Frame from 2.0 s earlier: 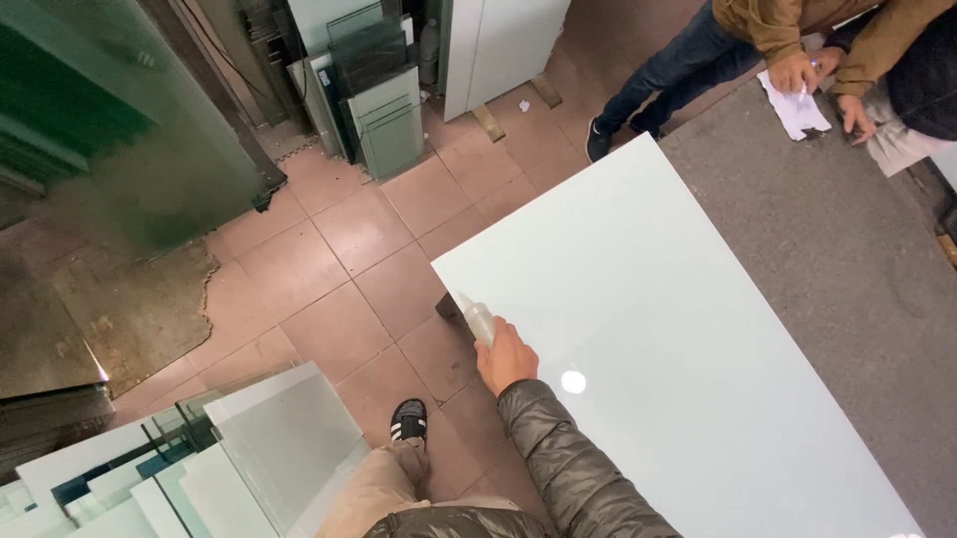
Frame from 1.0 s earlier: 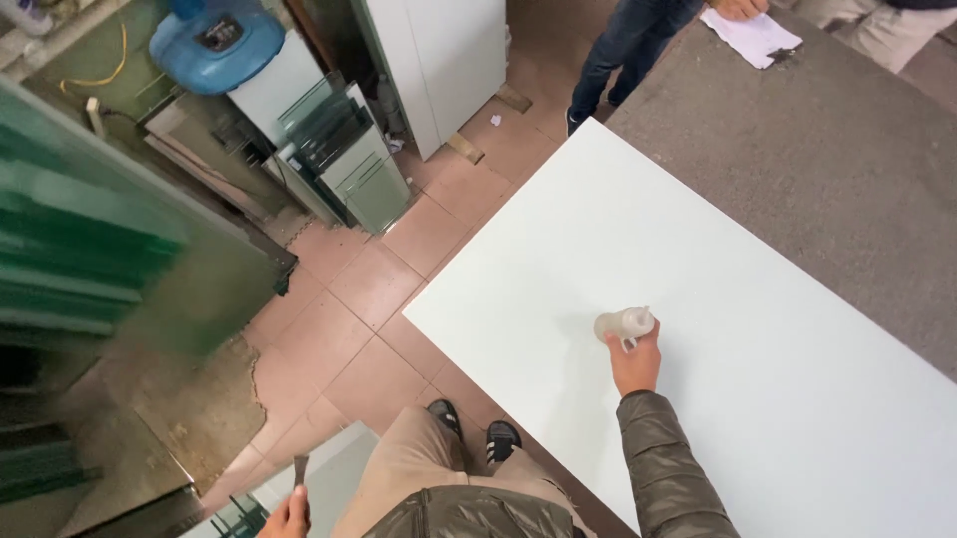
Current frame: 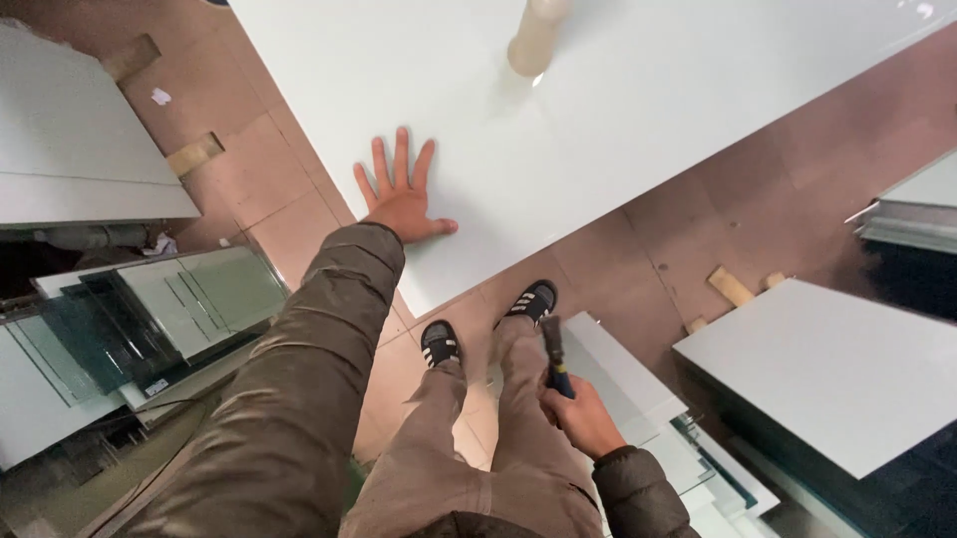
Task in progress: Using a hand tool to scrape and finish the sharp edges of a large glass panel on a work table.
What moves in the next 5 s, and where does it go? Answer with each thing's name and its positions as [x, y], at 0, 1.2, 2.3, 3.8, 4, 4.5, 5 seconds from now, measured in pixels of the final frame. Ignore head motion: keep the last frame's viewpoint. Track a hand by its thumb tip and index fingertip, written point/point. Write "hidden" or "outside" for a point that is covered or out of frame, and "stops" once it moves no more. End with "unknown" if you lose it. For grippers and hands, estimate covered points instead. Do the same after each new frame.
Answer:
scraper with blue and yellow handle: [558, 362] [451, 343] [448, 343] [447, 343] [447, 343] [447, 344] [488, 322]
right hand: [541, 397]/[559, 411] [462, 380]/[457, 366] [458, 374]/[457, 359] [457, 373]/[454, 344] [458, 373]/[452, 348] [458, 375]/[455, 355] [497, 360]/[480, 339]

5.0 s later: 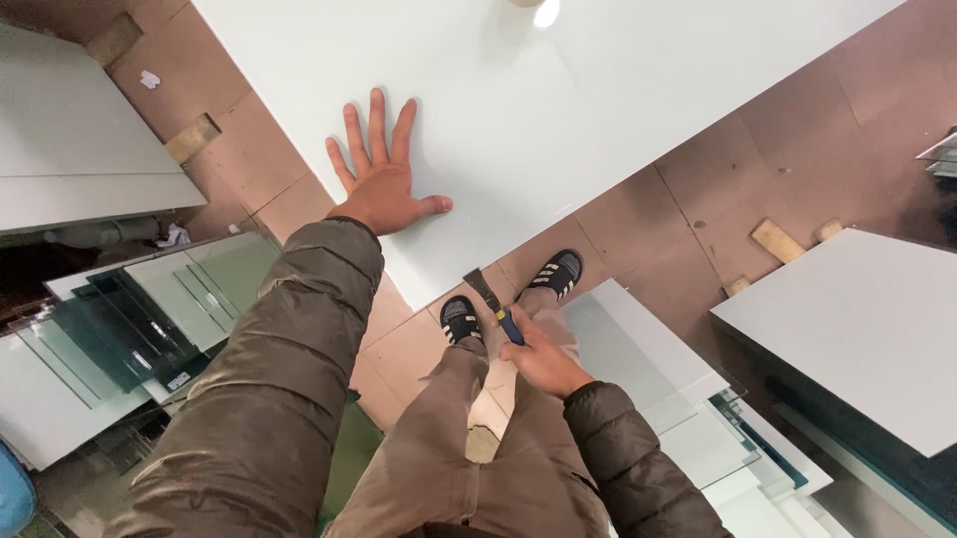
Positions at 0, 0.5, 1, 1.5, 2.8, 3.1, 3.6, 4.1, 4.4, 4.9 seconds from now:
scraper with blue and yellow handle: [496, 308] [495, 308] [493, 307] [490, 308] [497, 311] [572, 269] [580, 262] stops
left hand: [451, 204]/[410, 102] [452, 205]/[411, 103] [451, 206]/[411, 104] [452, 206]/[413, 108] [451, 212]/[410, 114] [446, 215]/[405, 117] stops
right hand: [507, 351]/[489, 327] [507, 342]/[504, 335] [505, 341]/[511, 334] [506, 338]/[495, 310] [507, 346]/[500, 297] [575, 318]/[570, 270] [582, 305]/[567, 269] [579, 298]/[573, 289] [580, 299]/[572, 287] [580, 307]/[575, 259]

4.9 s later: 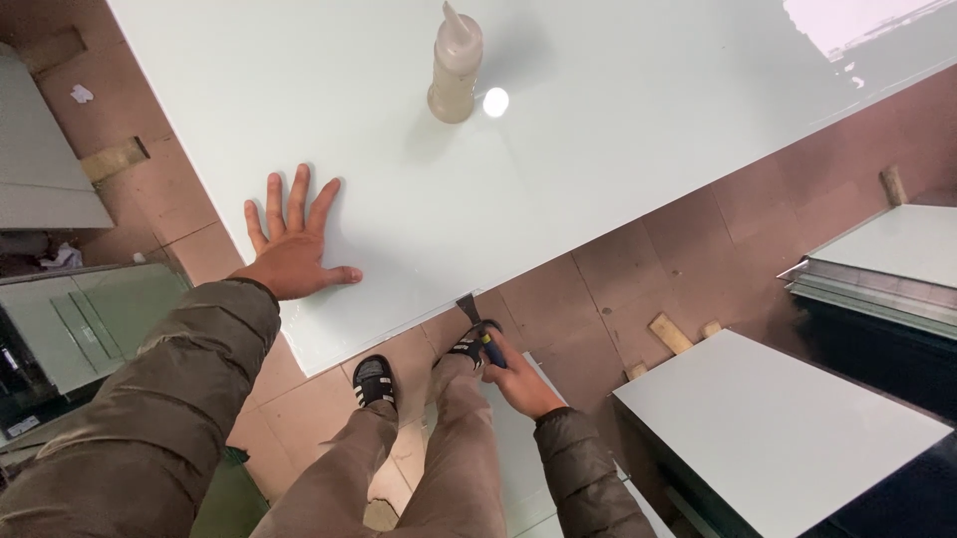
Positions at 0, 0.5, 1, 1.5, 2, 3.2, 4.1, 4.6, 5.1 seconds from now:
scraper with blue and yellow handle: [483, 333] [529, 312] [528, 312] [523, 310] [584, 285] [606, 274] [659, 292] [638, 293] [618, 294]
left hand: [364, 277]/[336, 185] [365, 277]/[338, 184] [364, 277]/[337, 185] [362, 276]/[334, 185] [362, 278]/[333, 186] [353, 284]/[323, 185] [367, 257]/[321, 189] [445, 185]/[346, 154] [436, 183]/[343, 143]
right hand: [479, 376]/[483, 330] [529, 352]/[518, 334] [525, 349]/[522, 339] [519, 348]/[512, 335] [582, 331]/[572, 315] [605, 311]/[597, 302] [633, 324]/[623, 327] unknown

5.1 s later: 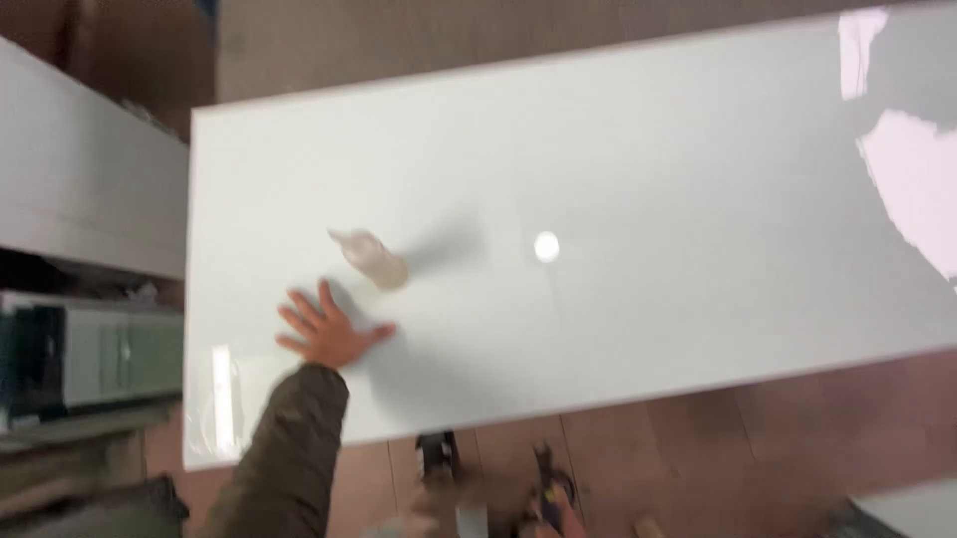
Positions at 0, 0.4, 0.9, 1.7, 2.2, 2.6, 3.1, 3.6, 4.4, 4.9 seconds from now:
scraper with blue and yellow handle: [511, 503] [501, 497] [509, 474] [512, 472] [509, 472] [509, 473] [542, 472] [545, 468] [587, 461] [592, 456]

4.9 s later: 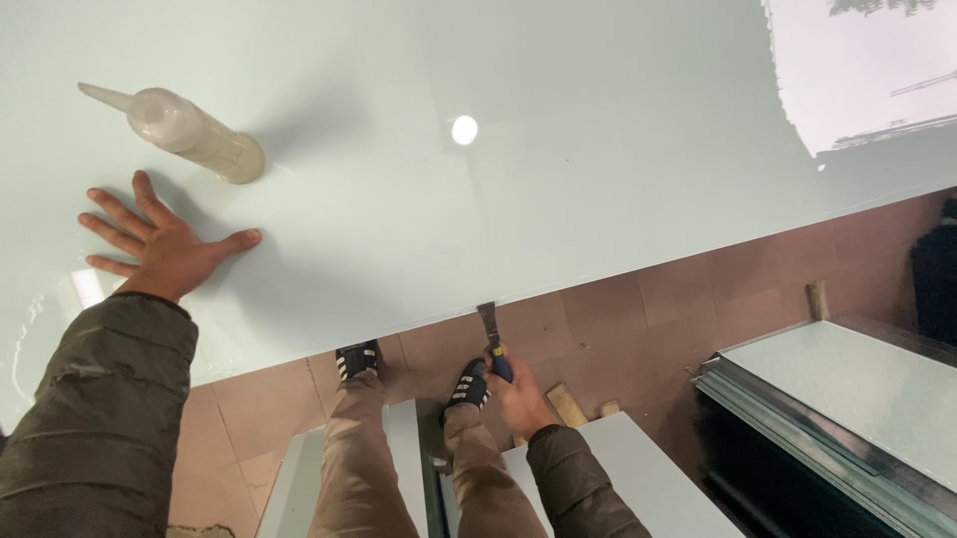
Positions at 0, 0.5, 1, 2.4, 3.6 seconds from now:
scraper with blue and yellow handle: [495, 345] [495, 344] [494, 343] [481, 355] [545, 335]

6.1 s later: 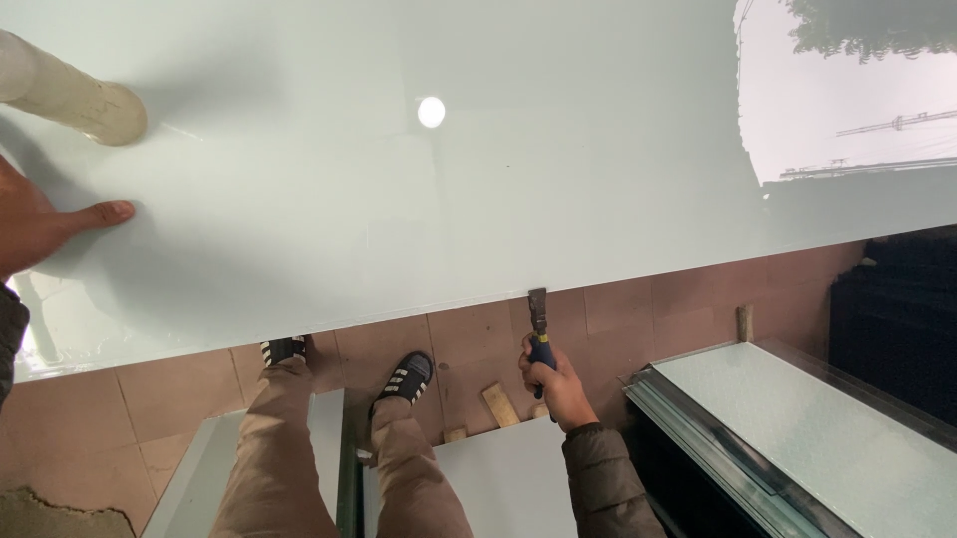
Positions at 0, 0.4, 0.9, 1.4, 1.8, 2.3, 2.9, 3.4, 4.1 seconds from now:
scraper with blue and yellow handle: [541, 333] [533, 331] [531, 330] [531, 330] [530, 331] [585, 355] [569, 337] [559, 331] [552, 330]
left hand: [127, 203]/[31, 213] [118, 203]/[81, 210] [115, 202]/[54, 226] [115, 205]/[71, 226] [109, 207]/[89, 191] [235, 220]/[148, 189] [510, 192]/[430, 104] stops
right hand: [527, 376]/[523, 357] [520, 366]/[518, 352] [520, 366]/[516, 350] [518, 364]/[517, 351] [520, 373]/[516, 352] [583, 394]/[587, 397] [567, 371]/[571, 362] [559, 365]/[548, 350] [547, 359]/[549, 356]

